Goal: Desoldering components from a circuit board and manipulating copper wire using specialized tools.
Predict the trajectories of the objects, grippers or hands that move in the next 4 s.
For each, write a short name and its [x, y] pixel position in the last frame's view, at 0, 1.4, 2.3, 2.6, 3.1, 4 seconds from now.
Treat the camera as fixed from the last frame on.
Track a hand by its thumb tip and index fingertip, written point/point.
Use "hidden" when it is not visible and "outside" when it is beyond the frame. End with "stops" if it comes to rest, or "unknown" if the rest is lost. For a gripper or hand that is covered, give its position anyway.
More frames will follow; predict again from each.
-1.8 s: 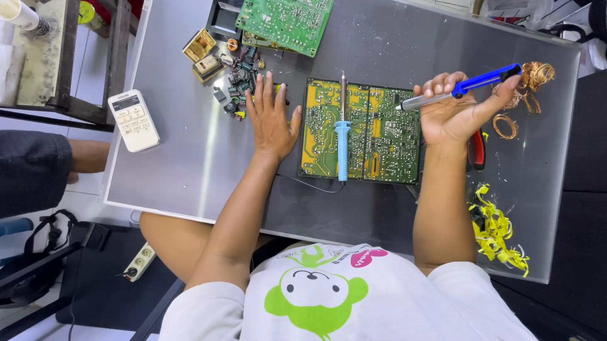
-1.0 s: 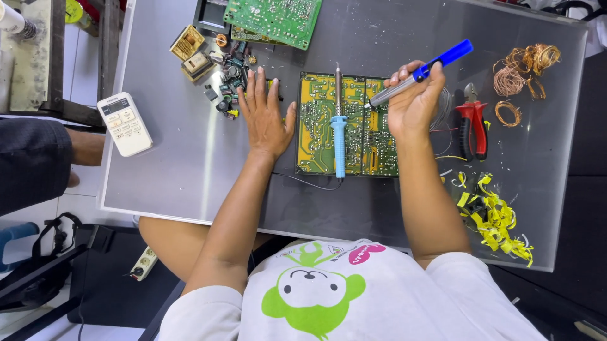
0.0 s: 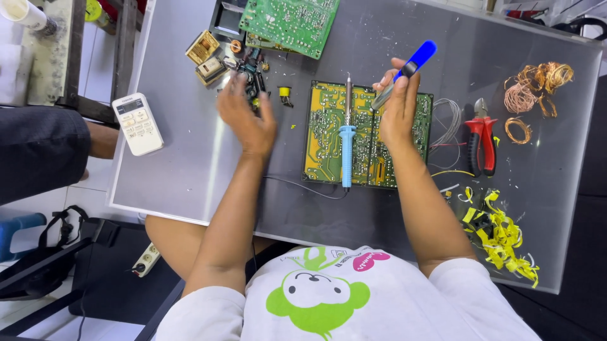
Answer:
blue and silver desoldering pump: [403, 75] [399, 111] stops
yellowish transformer with copper winding: [201, 46] [338, 131] [352, 131] [354, 137] [356, 137] [365, 138]
left hand: [261, 94]/[242, 76] [330, 133]/[330, 129] [350, 142]/[343, 127] [351, 145]/[343, 129] [355, 148]/[346, 129] [359, 154]/[353, 122]
right hand: [405, 79]/[394, 63] [387, 115]/[397, 101] [382, 136]/[386, 125] [373, 135]/[376, 125] [366, 141]/[370, 141] [374, 150]/[383, 121]

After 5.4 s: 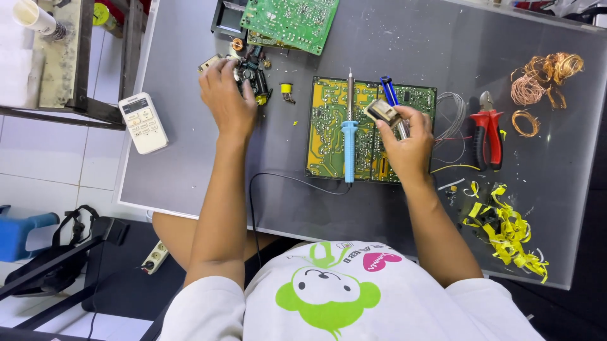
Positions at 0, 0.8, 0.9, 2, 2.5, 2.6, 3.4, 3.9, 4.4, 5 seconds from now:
yellowish transformer with copper winding: [382, 113] [373, 121] [372, 121] [374, 118] hidden hidden hidden hidden [280, 117] [280, 117]
beige transformer with dark core: [210, 64] [218, 71] [228, 68] stops
small copper toroid coil: [237, 44] [237, 44] [237, 44] [258, 57] [302, 99] [303, 103] [314, 104] [342, 115] [349, 113] [352, 114]
left hand: [245, 83]/[234, 61] [224, 78]/[210, 62] [229, 76]/[221, 62] [248, 63]/[255, 50] [290, 106]/[303, 86] [291, 112]/[300, 91] [319, 116]/[308, 96] [329, 120]/[331, 107] [343, 125]/[348, 120] [352, 127]/[347, 110]
right hand: [382, 124]/[397, 110] [367, 130]/[382, 118] [369, 131]/[381, 118] [373, 130]/[382, 114] [309, 117]/[306, 105] [296, 116]/[293, 108] [317, 120]/[314, 104] [355, 109]/[354, 106] [363, 109]/[358, 108] [371, 113]/[368, 113]

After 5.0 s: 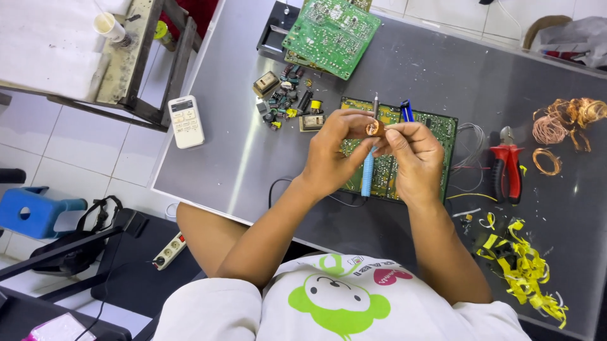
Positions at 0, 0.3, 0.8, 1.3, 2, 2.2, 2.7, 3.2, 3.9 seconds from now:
small copper toroid coil: [375, 128] [383, 131] [378, 128] [361, 127] [353, 125] [352, 126] [358, 138] [365, 142] [364, 140]
red and black cutting pliers: [506, 157] [506, 157] [503, 154] [505, 158] [557, 143] [536, 144] [395, 169] [387, 168] [387, 166]
left hand: [373, 138]/[370, 121] [382, 143]/[377, 126] [378, 140]/[373, 120] [366, 138]/[356, 113] [358, 135]/[352, 114] [357, 136]/[352, 117] [362, 143]/[363, 124] [366, 147]/[372, 129] [364, 144]/[369, 125]
right hand: [392, 129]/[389, 129] [399, 135]/[395, 132] [490, 152]/[499, 144] [490, 168]/[516, 165] [536, 157]/[546, 163] [519, 168]/[521, 164] [398, 192]/[395, 184] [383, 189]/[388, 192] [382, 185]/[389, 191]

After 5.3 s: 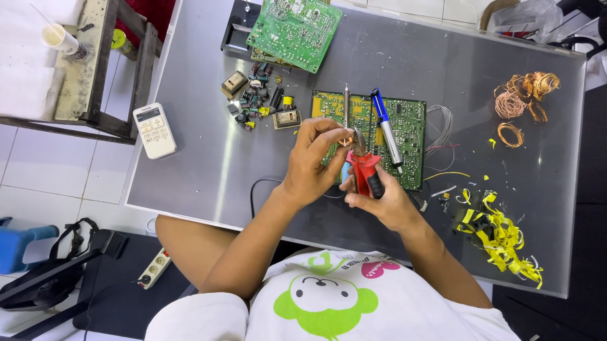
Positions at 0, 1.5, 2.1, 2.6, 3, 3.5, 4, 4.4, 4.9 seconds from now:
small copper toroid coil: [345, 141] [319, 139] [331, 147] [335, 142] [335, 138] [344, 142] [346, 144] [346, 145] [349, 149]
red and black cutting pliers: [363, 164] [445, 145] [421, 155] [397, 160] [366, 169] [361, 172] [363, 172] stops
left hand: [345, 143]/[348, 131] [328, 149]/[311, 123] [339, 157]/[329, 138] [340, 152]/[334, 127] [338, 149]/[337, 126] [346, 151]/[347, 127] [348, 151]/[350, 129] [347, 153]/[349, 128] [351, 159]/[350, 135]
right hand: [347, 202]/[349, 175] [423, 162]/[423, 155] [409, 179]/[411, 155] [390, 193]/[374, 152] [356, 197]/[351, 167] [353, 191]/[355, 171] [354, 190]/[359, 175] [355, 188]/[362, 172] [356, 188]/[360, 180]

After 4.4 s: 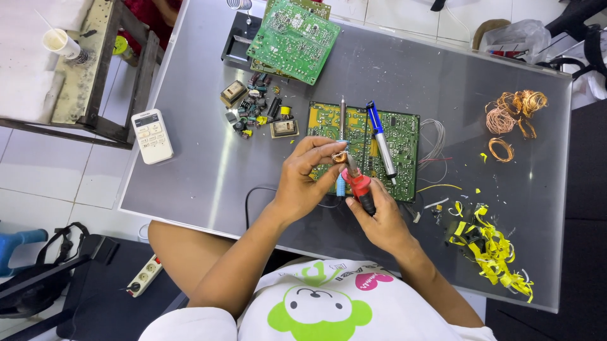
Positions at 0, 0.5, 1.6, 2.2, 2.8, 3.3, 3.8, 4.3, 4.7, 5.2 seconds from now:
small copper toroid coil: [340, 156] [342, 161] [342, 164] [348, 172] [345, 171] [304, 141] [327, 148] [342, 166] hidden hidden
red and black cutting pliers: [358, 183] [360, 186] [358, 191] [363, 192] [362, 198] [398, 186] [378, 188] [356, 191] [358, 189] [360, 186]
left hand: [341, 164]/[343, 140] [345, 170]/[344, 147] [344, 174]/[344, 150] [351, 180]/[350, 160] [346, 179]/[345, 158] [308, 150]/[301, 128] [328, 161]/[322, 135] [340, 173]/[343, 156] [342, 171]/[351, 160] [343, 171]/[351, 157]
right hand: [349, 198]/[356, 183] [349, 199]/[354, 190] [347, 206]/[342, 196] [344, 211]/[347, 197] [343, 209]/[350, 208] [384, 193]/[376, 183] [365, 202]/[362, 195] [349, 205]/[344, 192] [350, 202]/[352, 189] [351, 198]/[359, 185]

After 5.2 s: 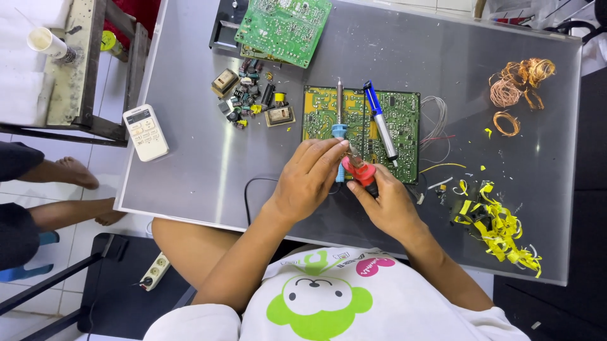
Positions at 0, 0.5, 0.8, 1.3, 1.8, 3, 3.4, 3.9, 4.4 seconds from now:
red and black cutting pliers: [359, 170] [365, 171] [366, 169] [363, 168] [365, 171] [367, 170] [368, 170] [371, 168] [370, 163]
left hand: [340, 157]/[347, 142] [340, 157]/[350, 144] [338, 156]/[345, 140] [338, 158]/[348, 144] [337, 158]/[352, 148] [339, 158]/[350, 153] [340, 159]/[350, 155] [347, 160]/[352, 156] [345, 153]/[355, 147]
right hand: [351, 184]/[358, 170] [351, 183]/[361, 173] [355, 182]/[364, 173] [350, 181]/[360, 164] [355, 183]/[364, 177] [355, 184]/[363, 161] [359, 184]/[368, 155] [359, 182]/[370, 164] [361, 175]/[369, 172]

